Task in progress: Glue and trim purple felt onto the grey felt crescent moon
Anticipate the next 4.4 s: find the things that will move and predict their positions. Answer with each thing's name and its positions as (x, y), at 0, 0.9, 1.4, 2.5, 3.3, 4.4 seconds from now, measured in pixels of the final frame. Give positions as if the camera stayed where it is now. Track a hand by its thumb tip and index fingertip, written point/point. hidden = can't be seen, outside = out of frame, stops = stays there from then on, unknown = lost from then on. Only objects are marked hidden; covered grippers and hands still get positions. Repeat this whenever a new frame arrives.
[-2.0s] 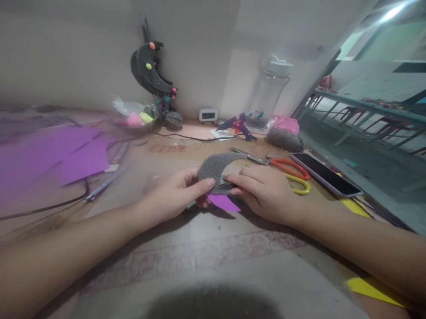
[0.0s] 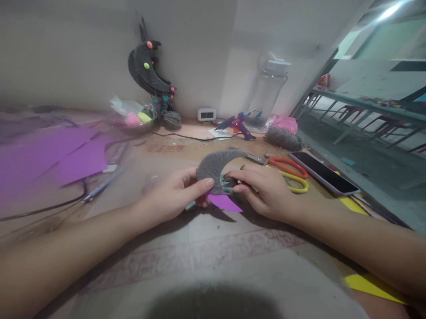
small pink thread snips with black blades: (238, 183) (233, 186) (237, 182) (234, 185) (233, 186) (251, 187)
left hand: (219, 181)/(215, 189) (218, 181)/(215, 191) (218, 179)/(213, 188) (218, 182)/(215, 191) (218, 180)/(214, 190) (216, 170)/(208, 181)
right hand: (234, 188)/(226, 181) (228, 189)/(224, 182) (235, 186)/(227, 180) (229, 188)/(225, 183) (229, 189)/(225, 182) (231, 191)/(235, 183)

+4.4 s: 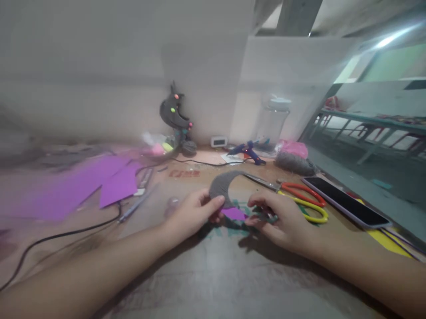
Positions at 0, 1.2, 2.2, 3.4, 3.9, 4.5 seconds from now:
grey yarn-wrapped crescent with purple tip: (220, 191) (219, 187) (220, 188) (223, 186) (223, 191) (232, 204)
small pink thread snips with black blades: (264, 214) (253, 212) (253, 211) (258, 201) (260, 194) (268, 188)
left hand: (229, 196)/(222, 206) (230, 198)/(226, 199) (228, 211)/(230, 199) (224, 190)/(217, 200) (222, 191)/(220, 207) (223, 191)/(223, 191)
right hand: (244, 216)/(247, 208) (245, 214)/(244, 219) (244, 214)/(243, 217) (244, 199)/(253, 211) (247, 192)/(253, 202) (250, 188)/(262, 199)

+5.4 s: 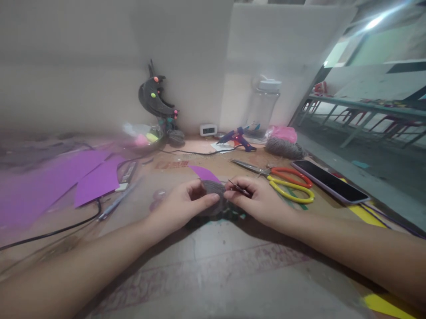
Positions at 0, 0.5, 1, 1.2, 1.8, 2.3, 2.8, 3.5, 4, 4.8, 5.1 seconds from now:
left hand: (219, 196)/(218, 192) (221, 196)/(222, 193) (222, 197)/(223, 192) (222, 197)/(221, 195) (217, 194)/(215, 194) (220, 196)/(221, 199) (219, 196)/(221, 200) (220, 197)/(221, 204) (219, 199)/(219, 206) (223, 200)/(223, 205) (223, 201)/(225, 205)
right hand: (225, 193)/(227, 198) (223, 191)/(230, 200) (221, 193)/(227, 199) (229, 186)/(226, 192) (234, 196)/(228, 190) (234, 197)/(228, 190) (236, 195)/(229, 190) (236, 197)/(228, 190) (235, 196)/(228, 189) (225, 202)/(229, 209) (227, 200)/(230, 207)

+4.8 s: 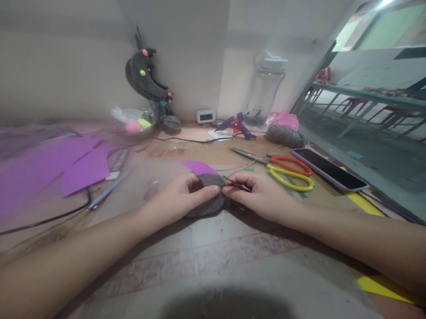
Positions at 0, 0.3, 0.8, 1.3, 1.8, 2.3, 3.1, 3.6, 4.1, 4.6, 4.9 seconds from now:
small pink thread snips with black blades: (240, 186) (241, 182) (241, 182) (241, 180) (239, 183) (237, 182) (238, 184) (238, 183) (237, 182) (238, 183) (239, 177)
left hand: (221, 188)/(220, 194) (221, 189)/(222, 194) (220, 189)/(222, 192) (217, 189)/(216, 192) (210, 188)/(209, 194) (213, 187)/(211, 195) (212, 191)/(209, 201) (212, 188)/(207, 201) (213, 189)/(213, 198) (214, 189)/(212, 198) (211, 186)/(208, 197)
right hand: (223, 191)/(227, 198) (225, 189)/(228, 196) (225, 190)/(227, 195) (233, 189)/(224, 179) (231, 186)/(223, 177) (231, 185)/(223, 178) (232, 187)/(222, 179) (232, 186)/(224, 179) (232, 188)/(223, 178) (232, 187)/(223, 180) (234, 183)/(225, 174)

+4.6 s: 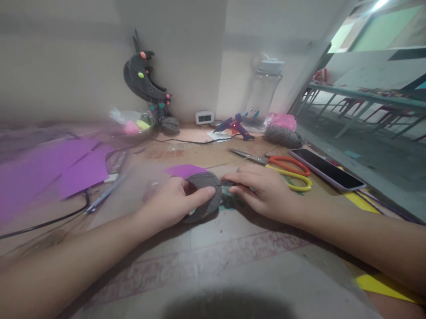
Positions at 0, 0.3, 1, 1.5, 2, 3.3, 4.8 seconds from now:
left hand: (213, 190)/(211, 199) (210, 187)/(207, 199) (218, 193)/(204, 209) (217, 191)/(209, 205) (217, 192)/(218, 200) (213, 187)/(213, 196) (213, 190)/(210, 204)
right hand: (231, 187)/(222, 181) (233, 184)/(224, 175) (224, 190)/(225, 195) (223, 188)/(225, 192) (224, 190)/(226, 196) (233, 185)/(225, 180) (231, 189)/(223, 181)

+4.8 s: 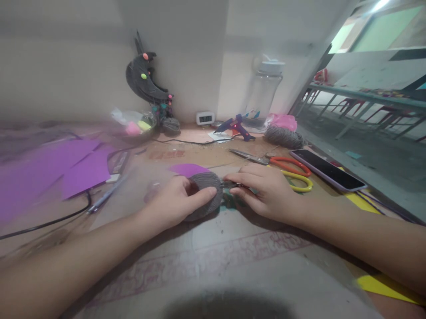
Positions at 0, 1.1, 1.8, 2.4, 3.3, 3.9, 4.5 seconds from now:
grey yarn-wrapped crescent with purple tip: (208, 187) (212, 184) (204, 169) (202, 162) (199, 161) (198, 160) (197, 158)
small pink thread snips with black blades: (237, 185) (239, 193) (242, 189) (238, 200) (235, 203) stops
blue hot glue gun: (235, 126) (235, 126) (235, 126) (235, 126) (234, 127) (256, 145) (248, 182)
left hand: (215, 191)/(211, 204) (207, 184)/(219, 177) (205, 164)/(202, 181) (201, 162)/(197, 176) unknown
right hand: (232, 189)/(225, 182) (233, 190)/(227, 188) (228, 190)/(228, 181) (235, 210)/(232, 196) (234, 131)/(235, 128) (242, 155)/(239, 156) (235, 194)/(239, 190)

